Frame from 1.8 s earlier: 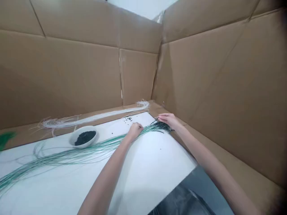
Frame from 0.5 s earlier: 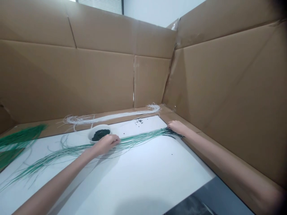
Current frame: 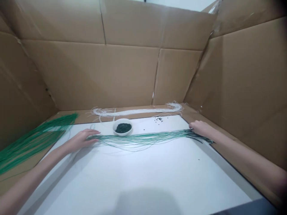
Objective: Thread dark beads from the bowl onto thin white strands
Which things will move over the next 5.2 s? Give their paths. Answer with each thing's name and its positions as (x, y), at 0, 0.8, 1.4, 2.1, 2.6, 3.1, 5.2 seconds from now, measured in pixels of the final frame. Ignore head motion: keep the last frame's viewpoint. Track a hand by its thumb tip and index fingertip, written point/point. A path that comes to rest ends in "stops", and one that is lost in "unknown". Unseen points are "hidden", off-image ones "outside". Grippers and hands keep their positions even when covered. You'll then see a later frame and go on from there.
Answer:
thin white strand: hidden (142, 116) (137, 121) (98, 122) (107, 119) (108, 122) hidden
left hand: (100, 140)/(102, 135) (144, 129)/(144, 124) (136, 138)/(135, 147) (79, 116)/(81, 117) (102, 116)/(104, 117) (99, 119)/(102, 120) unknown
right hand: (193, 128)/(191, 129) (146, 104)/(146, 103) (133, 104)/(133, 104) (104, 126)/(106, 125) (109, 123)/(109, 124) (113, 125)/(112, 125) unknown

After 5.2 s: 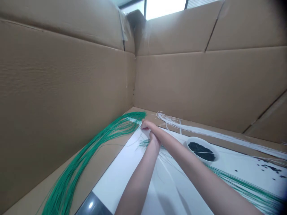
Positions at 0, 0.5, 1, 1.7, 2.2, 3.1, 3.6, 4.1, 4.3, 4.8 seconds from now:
thin white strand: hidden (155, 140) (158, 115) (192, 124) (236, 135) outside outside outside (281, 126) (194, 128)
thin green strand: hidden hidden (164, 118) (194, 125) (232, 135) (219, 135) (197, 123) (208, 117) (212, 113) (172, 121)

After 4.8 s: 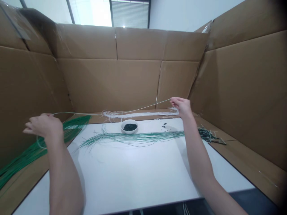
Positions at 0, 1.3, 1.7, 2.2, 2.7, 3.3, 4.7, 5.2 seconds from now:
thin white strand: (112, 114) (125, 119) (125, 119) (121, 122) (123, 122) (126, 121) (130, 116) (130, 116)
thin green strand: (94, 114) (108, 132) (107, 135) (102, 132) (100, 133) (100, 131) (97, 129) (97, 129)
pinch of dark beads: hidden hidden hidden hidden (128, 128) (130, 123) (133, 117) (133, 116)
left hand: (52, 116)/(51, 116) (125, 118)/(126, 121) (127, 118)/(127, 121) (123, 121)/(124, 124) (124, 122)/(124, 124) (126, 119)/(127, 121) (129, 116)/(130, 118) (129, 117)/(130, 118)
right hand: (171, 99)/(171, 99) (126, 119)/(125, 120) (128, 119)/(127, 120) (132, 130)/(129, 128) (129, 129)/(127, 130) (129, 123)/(128, 123) (133, 117)/(130, 117) (133, 117)/(130, 117)

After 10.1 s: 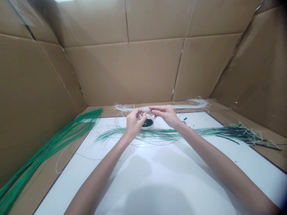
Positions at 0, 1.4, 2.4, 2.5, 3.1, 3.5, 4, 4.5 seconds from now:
right hand: (153, 111)/(149, 108) (151, 115)/(147, 112) (151, 115)/(147, 111) (151, 115)/(146, 111) (150, 115)/(147, 113) (150, 115)/(149, 117) (151, 116)/(151, 120) (151, 115)/(149, 116)

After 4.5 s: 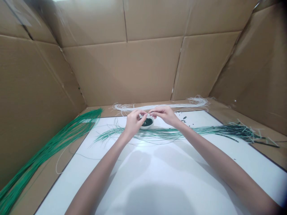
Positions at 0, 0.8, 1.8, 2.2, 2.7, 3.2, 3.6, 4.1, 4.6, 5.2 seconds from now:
right hand: (150, 114)/(149, 115) (151, 113)/(147, 112) (150, 116)/(147, 115) (151, 115)/(148, 113) (150, 116)/(149, 114) (151, 115)/(148, 114) (150, 116)/(148, 115) (150, 116)/(148, 116) (149, 115)/(149, 117) (152, 112)/(147, 108)

